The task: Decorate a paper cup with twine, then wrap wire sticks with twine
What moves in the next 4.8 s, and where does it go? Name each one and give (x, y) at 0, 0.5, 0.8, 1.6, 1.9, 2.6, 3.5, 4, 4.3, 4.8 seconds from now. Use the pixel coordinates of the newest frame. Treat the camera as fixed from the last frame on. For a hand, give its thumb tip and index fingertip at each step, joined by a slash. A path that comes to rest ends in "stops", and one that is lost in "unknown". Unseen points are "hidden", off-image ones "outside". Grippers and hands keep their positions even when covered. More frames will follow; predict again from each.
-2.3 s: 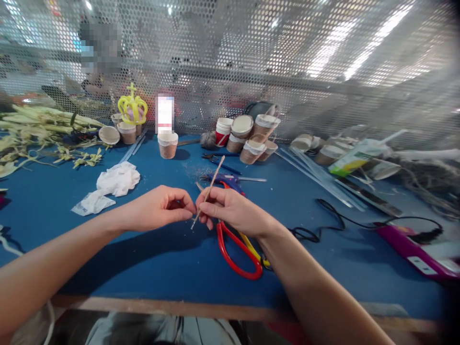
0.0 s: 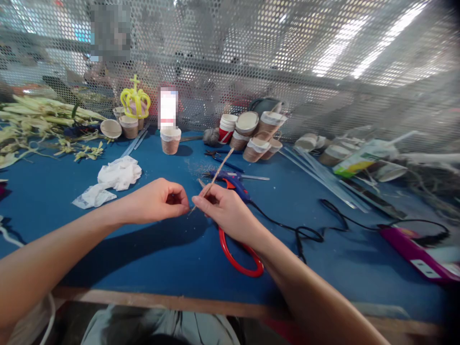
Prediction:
twine-wrapped wire stick: (213, 181) (212, 182) (214, 183) (216, 181) (218, 178) (214, 180) (220, 178) (223, 176) (218, 177) (219, 175)
left hand: (187, 210)/(184, 212) (192, 209)/(181, 214) (190, 208)/(182, 213) (183, 206)/(182, 210) (184, 206)/(183, 211) (191, 207)/(183, 213) (187, 203)/(184, 208) (186, 206)/(185, 210) (189, 205)/(183, 211) (189, 200)/(185, 208)

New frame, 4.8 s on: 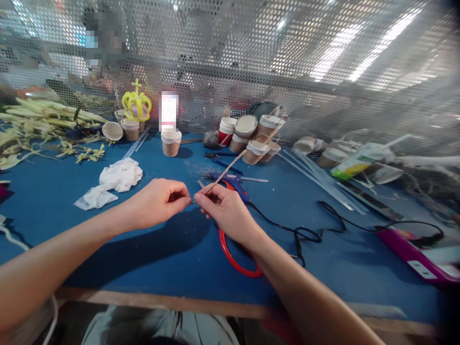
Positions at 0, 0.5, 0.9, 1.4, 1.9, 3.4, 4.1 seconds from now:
twine-wrapped wire stick: (219, 177) (229, 176) (231, 178) (233, 181) (233, 178) (236, 185) (222, 190)
left hand: (191, 202)/(186, 209) (192, 202)/(189, 208) (192, 204)/(188, 209) (193, 201)/(189, 206) (189, 202)/(192, 200) (195, 199)/(193, 201) (198, 196)/(195, 191)
right hand: (195, 195)/(197, 201) (198, 192)/(199, 197) (197, 192)/(204, 203) (197, 193)/(205, 207) (198, 193)/(202, 200) (199, 195)/(201, 197) (205, 190)/(206, 194)

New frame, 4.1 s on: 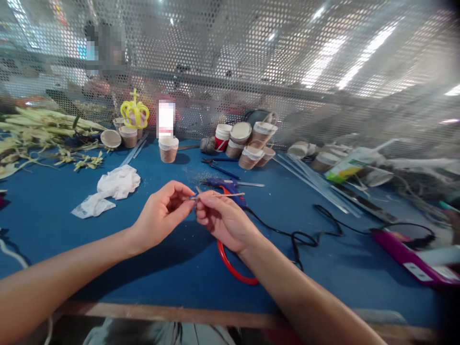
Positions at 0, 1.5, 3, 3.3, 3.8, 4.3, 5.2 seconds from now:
twine-wrapped wire stick: (218, 196) (218, 205) (212, 215) (210, 210) (208, 210) (212, 215) (212, 215)
left hand: (194, 202)/(192, 198) (201, 192)/(195, 196) (207, 192)/(199, 194) (204, 189)/(201, 195) (206, 195)/(199, 197) (199, 194)/(197, 197) (197, 190)/(197, 191)
right hand: (200, 196)/(202, 201) (203, 198)/(204, 201) (207, 195)/(205, 204) (209, 192)/(205, 201) (208, 193)/(205, 201) (204, 196)/(205, 203) (203, 195)/(204, 202)

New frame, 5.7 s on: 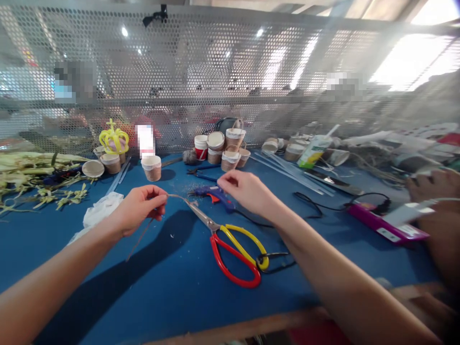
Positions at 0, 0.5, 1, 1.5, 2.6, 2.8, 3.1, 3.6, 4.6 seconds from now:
twine-wrapped wire stick: (149, 225) (151, 240) (132, 208) (139, 213) (151, 222) (147, 221) (148, 225) (148, 226) (146, 229)
red and yellow scissors: (228, 244) (224, 245) (208, 233) (209, 210) (184, 228) (186, 229) (185, 228) (189, 229) (192, 231)
left hand: (170, 198)/(166, 201) (168, 205)/(165, 207) (128, 176)/(125, 178) (139, 180)/(137, 182) (156, 184)/(153, 188) (154, 183)/(151, 188) (159, 188)/(157, 194) (159, 190)/(157, 194) (156, 191)/(155, 195)
right hand: (217, 186)/(217, 190) (225, 243)/(219, 226) (205, 233)/(202, 218) (206, 204)/(199, 192) (178, 252)/(181, 219) (181, 255)/(183, 218) (181, 243)/(181, 221) (180, 232)/(184, 226) (182, 231)/(187, 231)

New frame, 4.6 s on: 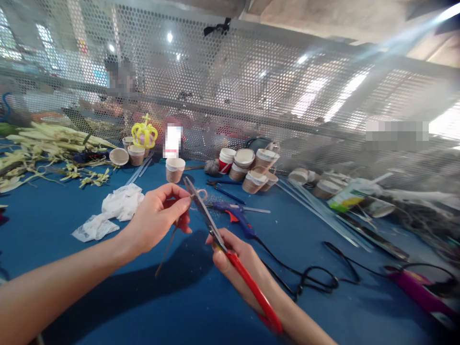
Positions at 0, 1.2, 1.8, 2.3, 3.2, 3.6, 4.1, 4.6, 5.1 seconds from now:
twine-wrapped wire stick: (172, 236) (174, 246) (179, 268) (193, 237) (196, 233) (198, 226) (195, 222) (194, 211) (191, 206)
red and yellow scissors: (231, 258) (210, 272) stops
blue hot glue gun: (236, 212) (236, 212) (236, 212) (236, 212) (236, 212) (236, 212) (236, 213) (265, 223) (255, 242)
left hand: (190, 199)/(187, 202) (200, 210)/(195, 213) (213, 231)/(204, 237) (207, 230)/(205, 232) (201, 229)/(205, 232) (201, 227)/(202, 229) (198, 225)/(198, 226) (195, 211)/(196, 213) (192, 205)/(193, 206)
right hand: (212, 251)/(209, 248) (205, 261)/(203, 252) (212, 231)/(206, 236) (213, 229)/(211, 238) (212, 230)/(210, 235) (233, 214)/(239, 227) (239, 223)/(238, 221) (243, 228)/(240, 228) (230, 242)/(232, 250)

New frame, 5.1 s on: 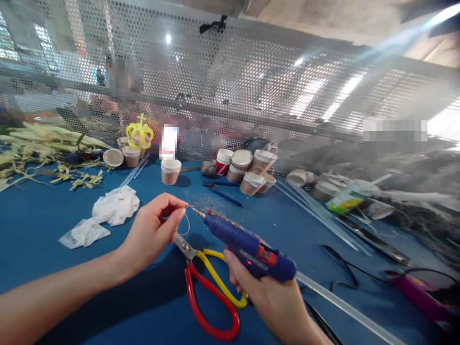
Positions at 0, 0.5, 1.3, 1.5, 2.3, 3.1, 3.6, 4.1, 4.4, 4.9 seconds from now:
blue hot glue gun: (250, 249) (247, 246) (248, 246) (251, 246) hidden (251, 242) (251, 238) (252, 237) (254, 234) (283, 189)
right hand: (224, 248)/(226, 257) (223, 248)/(224, 260) (226, 258)/(232, 280) (226, 255)/(229, 275) unknown

